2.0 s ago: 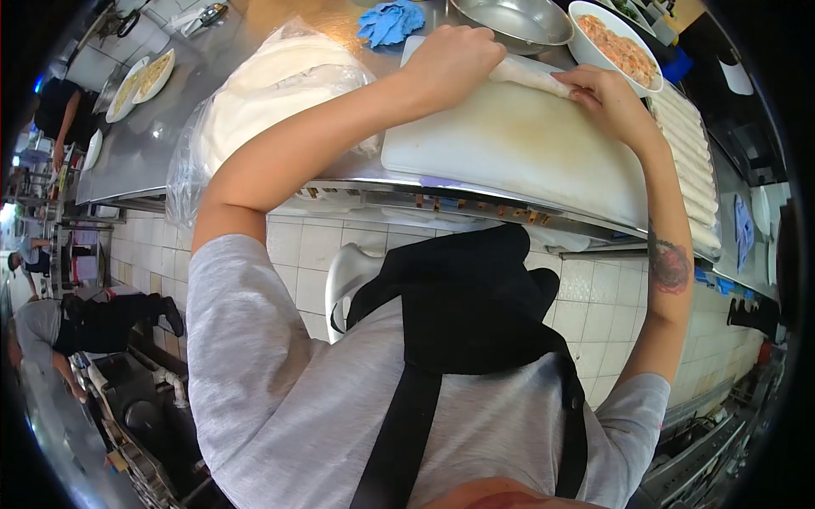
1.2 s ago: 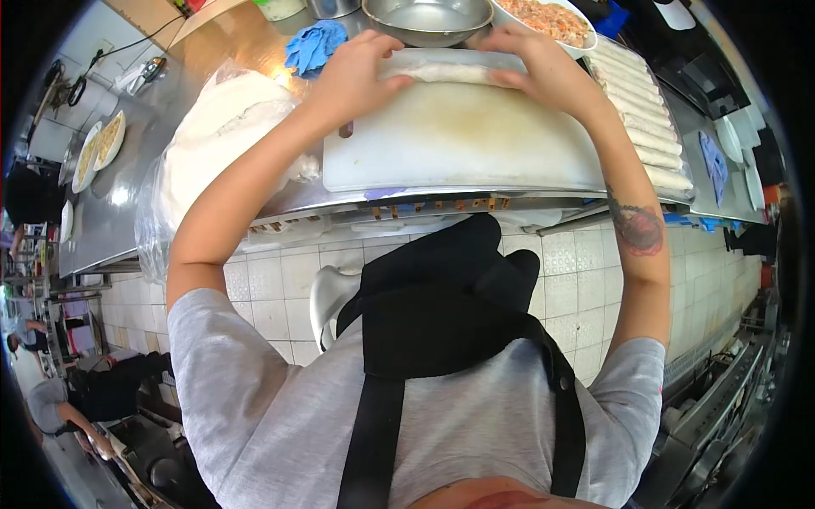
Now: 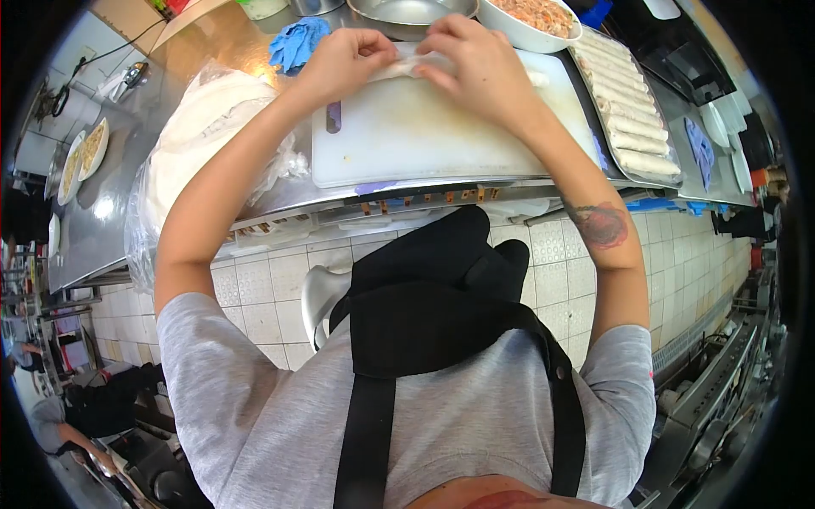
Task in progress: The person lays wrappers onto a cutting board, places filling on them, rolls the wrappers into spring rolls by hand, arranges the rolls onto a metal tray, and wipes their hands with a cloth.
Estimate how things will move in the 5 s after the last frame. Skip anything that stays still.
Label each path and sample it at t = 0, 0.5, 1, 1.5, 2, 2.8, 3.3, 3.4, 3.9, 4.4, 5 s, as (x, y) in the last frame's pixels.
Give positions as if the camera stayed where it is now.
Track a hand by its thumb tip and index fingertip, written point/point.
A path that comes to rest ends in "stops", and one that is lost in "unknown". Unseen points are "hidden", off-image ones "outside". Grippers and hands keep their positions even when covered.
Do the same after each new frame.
spring roll: (446, 69) (463, 70) (477, 71) (487, 78) (556, 17) (556, 55) (557, 52) (546, 31) (540, 26) (546, 59) (548, 70)
left hand: (391, 58)/(387, 57) (387, 77)/(386, 67) (417, 79)/(433, 58) (454, 84)/(475, 53) (594, 35)/(577, 38) (644, 34)/(626, 34) outside unknown
right hand: (424, 73)/(423, 47) (407, 79)/(408, 69) (519, 90)/(513, 65) (527, 92)/(517, 70) outside (641, 7)/outside outside outside (631, 22)/outside (596, 15)/outside (629, 19)/(613, 4)

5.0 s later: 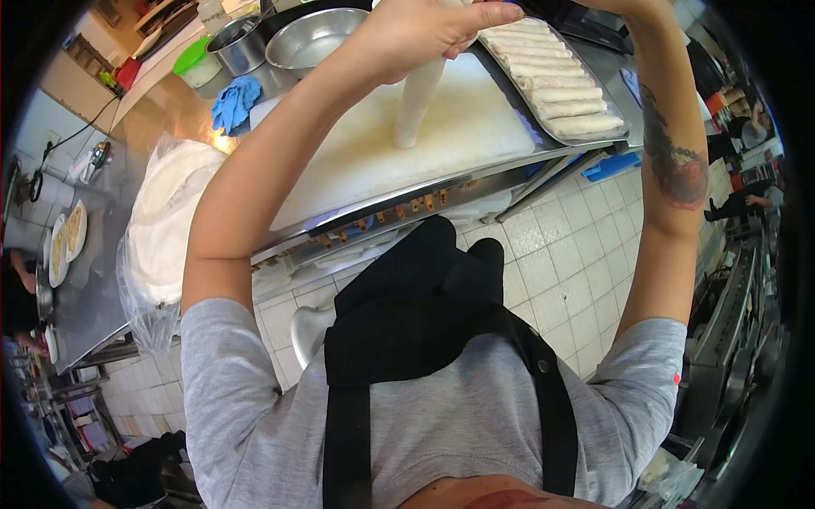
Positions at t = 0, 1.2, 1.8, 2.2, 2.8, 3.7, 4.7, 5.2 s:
spring roll: (425, 70) (521, 44) (603, 85) (616, 102) (579, 126) (589, 131) stops
left hand: (504, 13)/(484, 23) outside (566, 111)/(573, 102) (572, 121)/(590, 120) (569, 118)/(584, 119) (571, 138)/(576, 130) (255, 238)/(243, 189) (205, 244)/(189, 224)
right hand: outside (506, 68)/(501, 54) (633, 118)/(628, 100) (645, 131)/(638, 111) (602, 129)/(596, 111) (623, 130)/(621, 117) (560, 117)/(552, 90) (578, 114)/(572, 78)

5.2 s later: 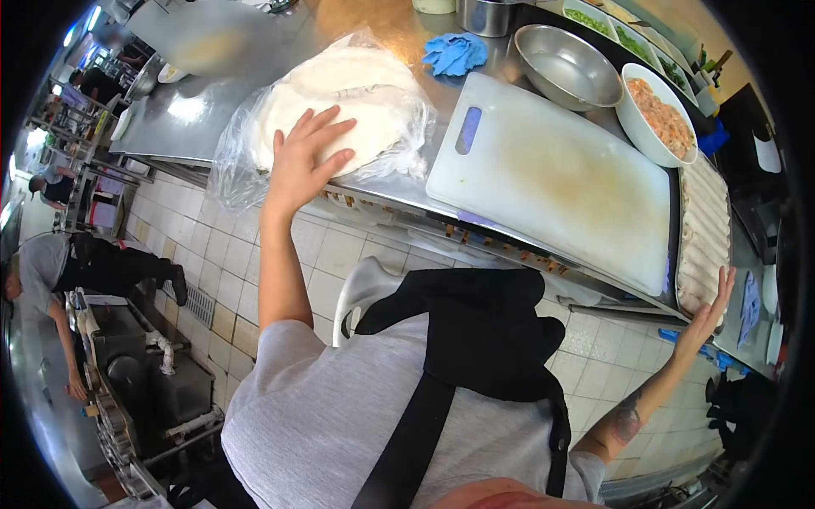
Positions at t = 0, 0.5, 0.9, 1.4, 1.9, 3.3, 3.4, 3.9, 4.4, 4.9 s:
thin round wrapper sheet: (341, 127) (326, 128) (340, 120) (341, 120) (340, 125) (326, 135) (329, 132) (330, 132) (326, 132) (143, 70)
left hand: (351, 154)/(348, 125) (363, 135)/(354, 126) (362, 130)/(353, 128) (362, 127)/(356, 124) (364, 125)/(355, 121) (316, 102)/(314, 105) (320, 103)/(319, 105) (339, 106)/(336, 102) (319, 106)/(326, 101) (119, 33)/(119, 30)
right hand: (707, 299)/(722, 264) (664, 259)/(675, 208) (618, 236)/(630, 199) (611, 242)/(632, 211) (609, 247)/(629, 214) (610, 253)/(626, 221) (610, 253)/(626, 221) (557, 208)/(565, 168) (365, 178)/(352, 131) (355, 177)/(354, 128)

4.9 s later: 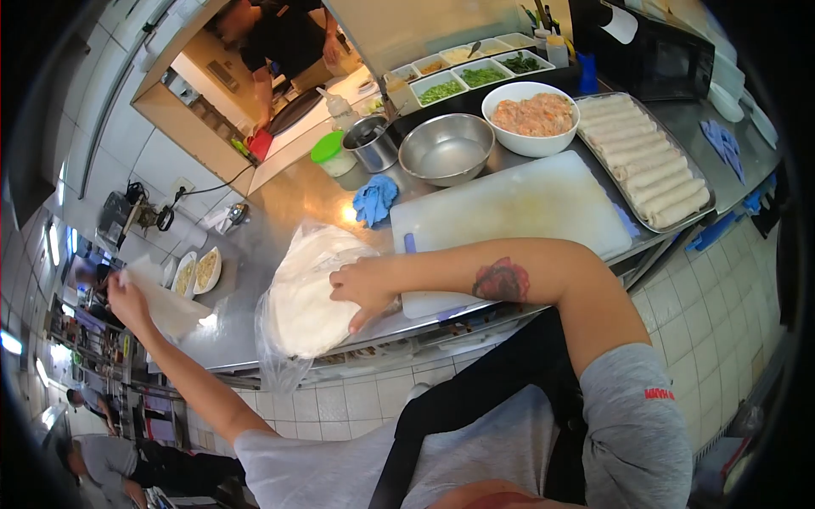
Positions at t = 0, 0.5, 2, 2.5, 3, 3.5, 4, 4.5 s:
thin round wrapper sheet: (163, 303) (298, 262) (491, 246) (505, 249) stops
left hand: (128, 275)/(127, 272) (246, 224)/(247, 210) (428, 248)/(437, 242) (477, 248)/(487, 229) (457, 281)/(452, 251) (438, 271)/(433, 257) stops
right hand: (357, 332)/(339, 297) (306, 272)/(289, 191) (544, 225)/(544, 199) (547, 283)/(547, 270) (530, 181)/(528, 168) (463, 174)/(461, 168) (462, 183)/(454, 171) (482, 246)/(496, 191)

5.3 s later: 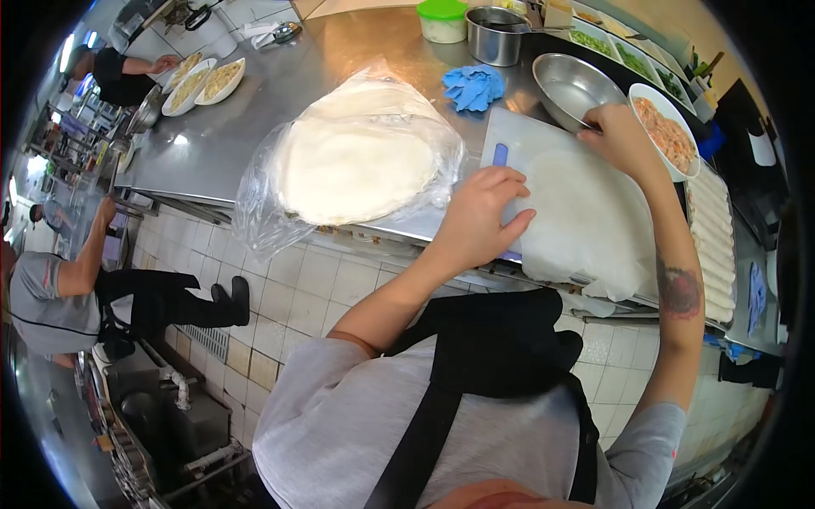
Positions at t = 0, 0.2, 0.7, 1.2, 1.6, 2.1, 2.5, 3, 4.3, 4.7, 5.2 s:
portion of pink-orange filling: hidden hidden hidden hidden hidden hidden (662, 142) (668, 144) (600, 238) (592, 241) (600, 245)
left hand: (526, 214)/(523, 195) (518, 208)/(525, 173) (499, 203)/(517, 153) (498, 205)/(525, 166) (497, 206)/(523, 175) (500, 208)/(528, 179) (502, 208)/(530, 182) (501, 209)/(530, 185) (582, 245)/(595, 216) (575, 244)/(588, 227) (576, 239)/(580, 230)
right hand: (584, 135)/(587, 115) (573, 172)/(576, 137) (528, 248)/(536, 183) (659, 137)/(670, 133) (656, 148)/(669, 147) (660, 135)/(665, 137) (658, 137)/(657, 133) (661, 153)/(666, 140) (601, 251)/(606, 229) (597, 254)/(599, 231) (618, 255)/(617, 247)

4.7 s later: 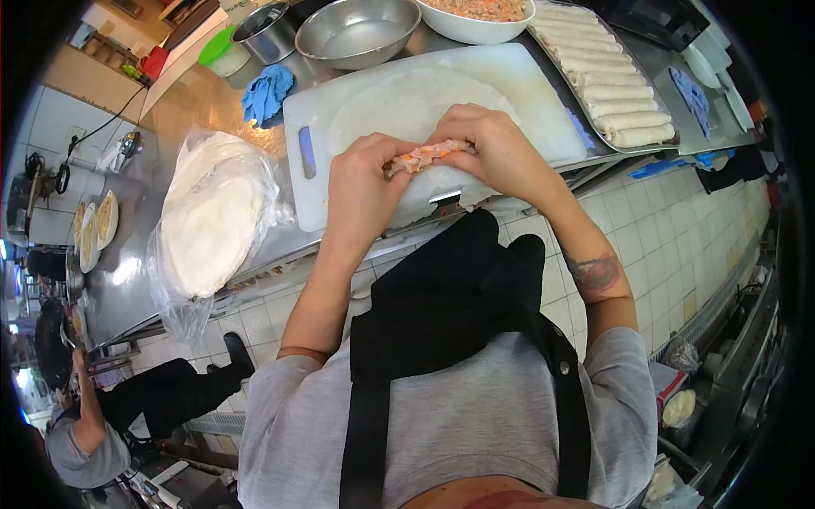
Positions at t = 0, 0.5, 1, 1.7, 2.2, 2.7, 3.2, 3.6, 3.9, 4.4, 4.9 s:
left hand: (410, 170)/(412, 146) (404, 166)/(401, 155) (416, 168)/(412, 138) (415, 161)/(417, 144) (410, 156)/(405, 131) (363, 131)/(374, 119) (412, 150)/(410, 124) (427, 159)/(421, 135) (431, 165)/(429, 136) (406, 175)/(411, 149) (405, 158)/(403, 150)
right hand: (444, 163)/(429, 140) (469, 148)/(461, 142) (471, 164)/(447, 131) (457, 159)/(443, 137) (490, 15)/(496, 8) (505, 39)/(501, 21) (451, 152)/(440, 143) (458, 145)/(450, 114) (449, 165)/(443, 139) (474, 156)/(455, 132) (432, 150)/(439, 140)

